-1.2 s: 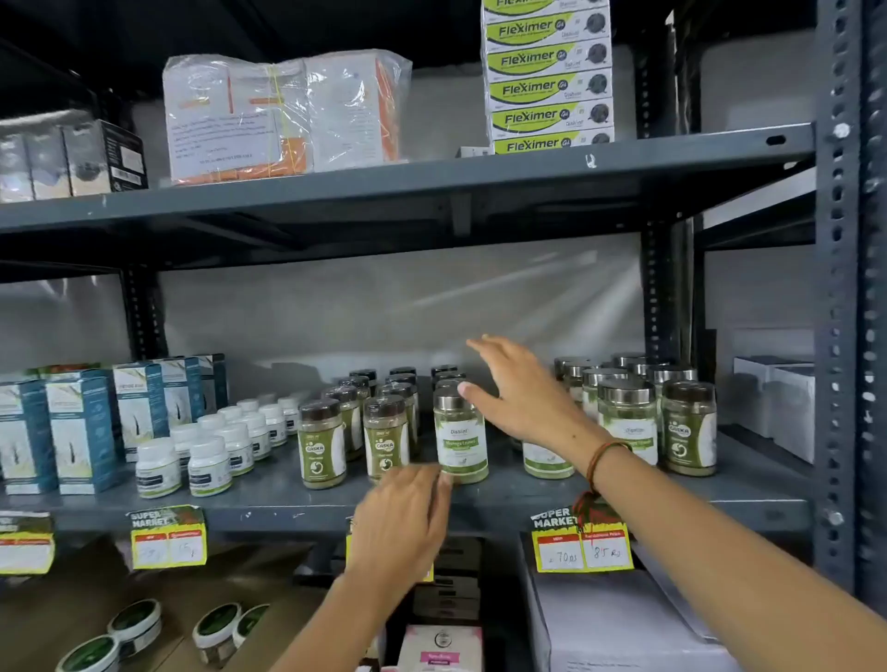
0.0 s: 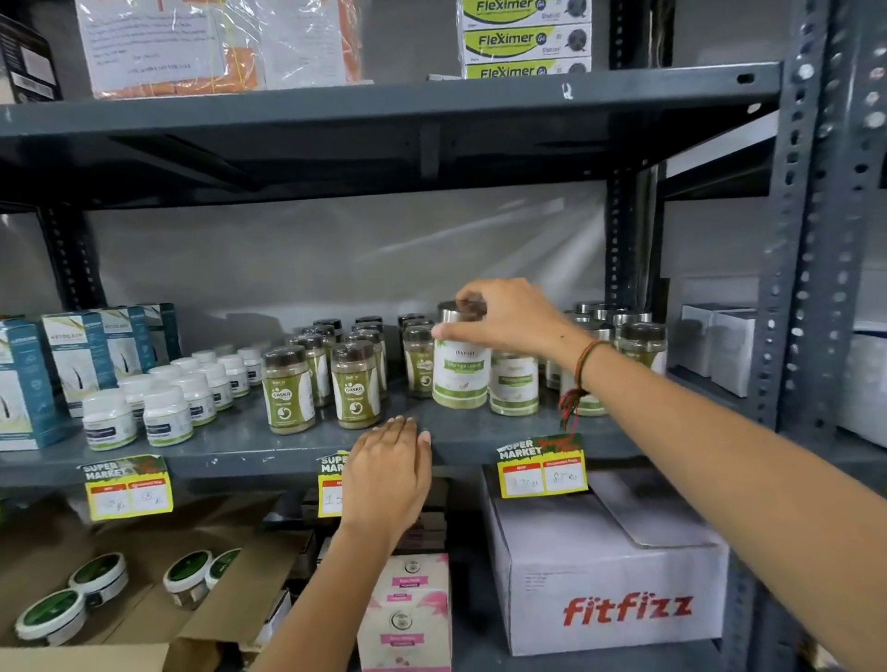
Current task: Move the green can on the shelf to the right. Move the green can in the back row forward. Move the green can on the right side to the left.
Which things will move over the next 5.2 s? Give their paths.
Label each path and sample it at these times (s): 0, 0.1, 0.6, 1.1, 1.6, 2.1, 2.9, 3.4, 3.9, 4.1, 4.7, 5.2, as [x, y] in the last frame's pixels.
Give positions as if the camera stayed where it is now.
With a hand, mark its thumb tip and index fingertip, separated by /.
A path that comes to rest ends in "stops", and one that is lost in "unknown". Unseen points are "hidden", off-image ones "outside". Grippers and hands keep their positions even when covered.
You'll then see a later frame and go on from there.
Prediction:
silver-lidded jar with white and green label: [462, 360] [493, 356] [692, 361] [711, 373] [705, 375] [693, 360] [693, 360] [693, 360] [693, 360] [693, 360] [693, 360] [700, 378]
dark-lidded jar with olive green label: [642, 352] [642, 352] [642, 352] [642, 352] [642, 352] [643, 365] [611, 258] [436, 343] [424, 380] stops
right hand: [429, 328]/[460, 315] [462, 319]/[487, 303] [638, 325]/[676, 314] [656, 345]/[707, 335] [647, 337]/[710, 326] [623, 353]/[632, 320] [593, 254]/[597, 216] [433, 327]/[427, 294] [415, 362]/[403, 337] [413, 363]/[402, 337] [476, 332]/[473, 303] [647, 325]/[682, 310]

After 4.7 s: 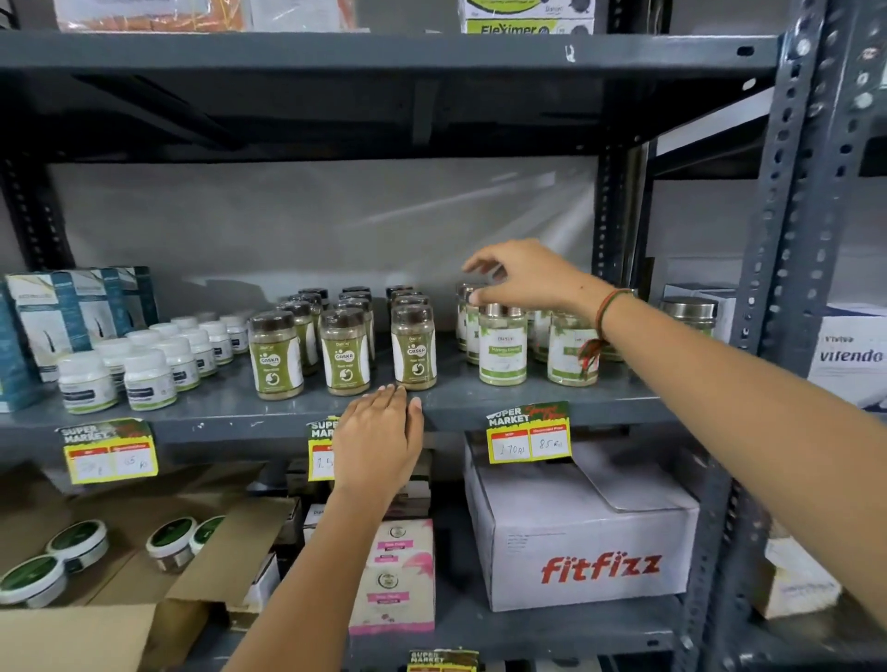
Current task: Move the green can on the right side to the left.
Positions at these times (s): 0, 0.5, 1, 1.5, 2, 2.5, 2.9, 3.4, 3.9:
silver-lidded jar with white and green label: [687, 321] [685, 348] [672, 344] [649, 339] stops
right hand: [469, 300]/[466, 272] [634, 298]/[668, 285] [638, 319]/[675, 302] [618, 321]/[634, 292] [594, 288]/[621, 259] [550, 325]/[569, 299] [541, 312]/[563, 282] [411, 330]/[411, 287] [400, 347]/[409, 303]

